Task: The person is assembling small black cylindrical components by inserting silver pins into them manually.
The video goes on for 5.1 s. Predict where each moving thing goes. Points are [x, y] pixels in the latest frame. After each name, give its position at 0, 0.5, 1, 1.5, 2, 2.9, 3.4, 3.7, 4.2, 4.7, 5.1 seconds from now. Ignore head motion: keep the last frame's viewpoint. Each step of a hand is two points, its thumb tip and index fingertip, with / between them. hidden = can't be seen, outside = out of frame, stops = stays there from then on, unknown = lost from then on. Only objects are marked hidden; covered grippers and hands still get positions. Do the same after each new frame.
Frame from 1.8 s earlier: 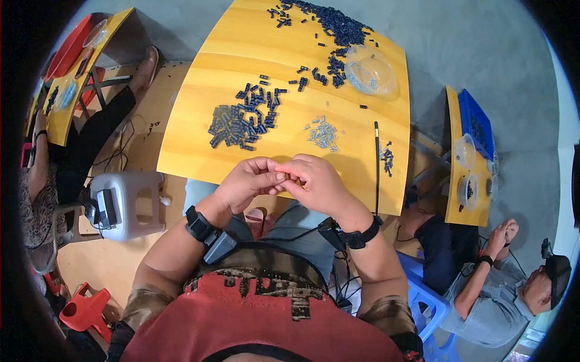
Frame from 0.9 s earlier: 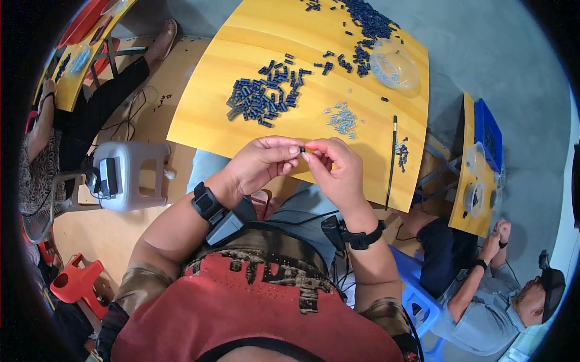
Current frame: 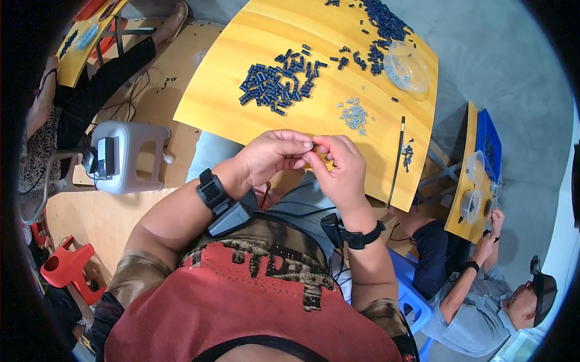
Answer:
small black cylindrical component: [315, 147] [317, 148] [316, 144] [318, 143] [316, 143] [313, 136] [311, 135] [313, 137] [316, 139] [318, 147] [312, 146]
small silver pin: hidden hidden hidden hidden hidden [364, 90] [361, 91] [361, 90] [349, 107] [333, 130] [316, 155]

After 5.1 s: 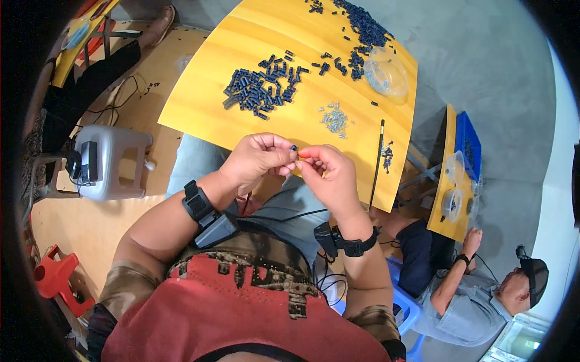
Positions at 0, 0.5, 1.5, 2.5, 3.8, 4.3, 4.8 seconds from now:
small black cylindrical component: [294, 148] [300, 160] [298, 172] [292, 161] [292, 165] [289, 157] [286, 134]
small silver pin: [298, 157] [305, 166] [300, 175] hidden hidden hidden hidden
left hand: [291, 155]/[292, 152] [294, 164]/[298, 162] [293, 177]/[297, 177] [287, 162]/[291, 165] [291, 166]/[294, 171] [281, 155]/[285, 159] [277, 133]/[281, 136]
right hand: [298, 166]/[301, 159] [306, 170]/[309, 166] [306, 177]/[310, 174] [292, 176]/[297, 162] [292, 175]/[297, 168] [297, 171]/[303, 157] [303, 163]/[307, 156]

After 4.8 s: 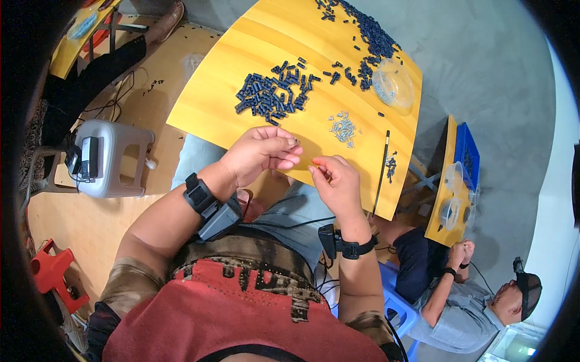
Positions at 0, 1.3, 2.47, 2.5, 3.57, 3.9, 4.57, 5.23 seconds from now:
small black cylindrical component: [297, 142] [288, 137] [289, 147] [290, 147] [293, 151] [306, 161] [308, 171] [308, 177]
small silver pin: hidden [289, 134] [291, 146] [292, 146] [295, 150] [308, 161] [310, 171] hidden
small black plastic piece: hidden hidden [335, 69] [335, 69] [331, 131] [329, 160] [319, 174] [313, 177]
left hand: [288, 141]/[292, 144] [281, 136]/[286, 138] [281, 148]/[288, 148] [281, 148]/[288, 148] [287, 151]/[290, 153] [299, 163]/[301, 163] [300, 174]/[303, 173] [300, 179]/[302, 178]
right hand: [312, 171]/[315, 164] [308, 165]/[312, 164] [337, 71]/[335, 70] [337, 71]/[335, 69] [326, 153]/[325, 148] [327, 165]/[329, 160] [322, 176]/[324, 170] [316, 180]/[317, 173]

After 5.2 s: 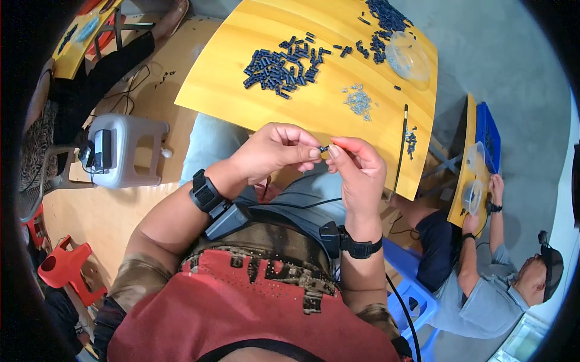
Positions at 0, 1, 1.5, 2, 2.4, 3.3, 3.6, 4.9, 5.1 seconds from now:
small black cylindrical component: [322, 149] [322, 152] [321, 154] [319, 157] [318, 160] [317, 160] [318, 162] [316, 155] [317, 157]
small black plastic piece: [327, 148] [326, 151] [325, 152] [322, 155] [321, 156] [322, 158] [322, 160] [318, 152] [319, 154]
left hand: [313, 151]/[316, 151] [313, 154]/[315, 155] [313, 157]/[315, 159] [312, 159]/[315, 160] [308, 162]/[312, 163] [308, 163]/[315, 162] [310, 165]/[314, 166] [308, 156]/[309, 161] [310, 157]/[312, 162]
right hand: [330, 151]/[331, 144] [330, 154]/[332, 147] [329, 156]/[331, 147] [325, 158]/[328, 150] [323, 162]/[326, 155] [327, 163]/[331, 155] [324, 165]/[328, 157] [310, 168]/[317, 150] [310, 170]/[320, 149]

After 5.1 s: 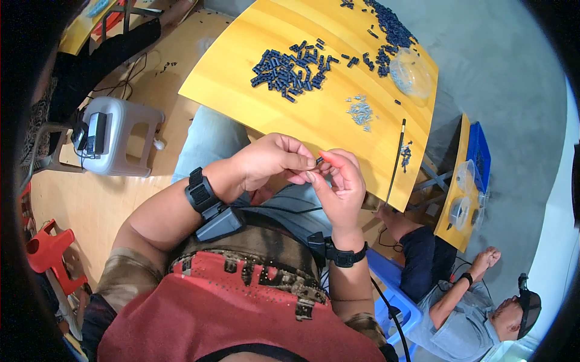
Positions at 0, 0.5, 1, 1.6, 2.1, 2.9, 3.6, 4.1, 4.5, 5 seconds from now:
small black cylindrical component: [318, 162] [316, 170] [313, 180] [307, 179] [308, 184] [303, 165] [308, 159] [306, 159] [303, 160] hidden
small black plastic piece: [321, 159] [319, 167] [315, 177] [309, 176] [309, 186] [304, 163] [309, 159] hidden hidden hidden
left hand: [311, 162]/[312, 166] [312, 169]/[312, 175] [309, 182]/[305, 186] [301, 180]/[303, 185] [303, 186]/[304, 190] [298, 165]/[303, 170] [303, 159]/[309, 164] [301, 160]/[306, 165] [295, 156]/[303, 161] [290, 160]/[296, 164]
right hand: [310, 175]/[323, 154] [303, 180]/[317, 161] [316, 179]/[317, 174] [308, 182]/[309, 175] [298, 196]/[309, 179] [301, 177]/[311, 166] [306, 172]/[314, 171] [306, 169]/[313, 169] [305, 166]/[315, 159] [296, 174]/[305, 169]

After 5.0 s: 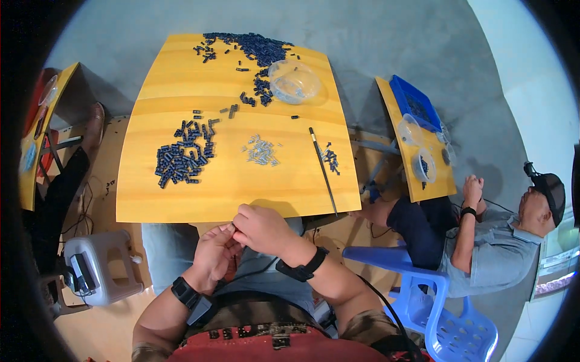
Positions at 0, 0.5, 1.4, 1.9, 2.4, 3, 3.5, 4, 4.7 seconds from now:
small black cylindrical component: hidden hidden hidden [246, 237] [333, 216] hidden hidden hidden hidden
left hand: [227, 227]/[234, 229] [228, 229]/[237, 230] [232, 231]/[238, 233] [237, 235]/[246, 240] [234, 235]/[242, 239] [230, 228]/[241, 232] [206, 206]/[218, 207] [193, 207]/[207, 210] [195, 202]/[210, 206]
right hand: [237, 237]/[241, 229] [236, 237]/[241, 228] [240, 238]/[242, 232] [244, 247]/[244, 235] [327, 221]/[330, 217] [338, 224]/[340, 222] [242, 162]/[244, 160] [240, 117]/[242, 115] [243, 125]/[243, 123]

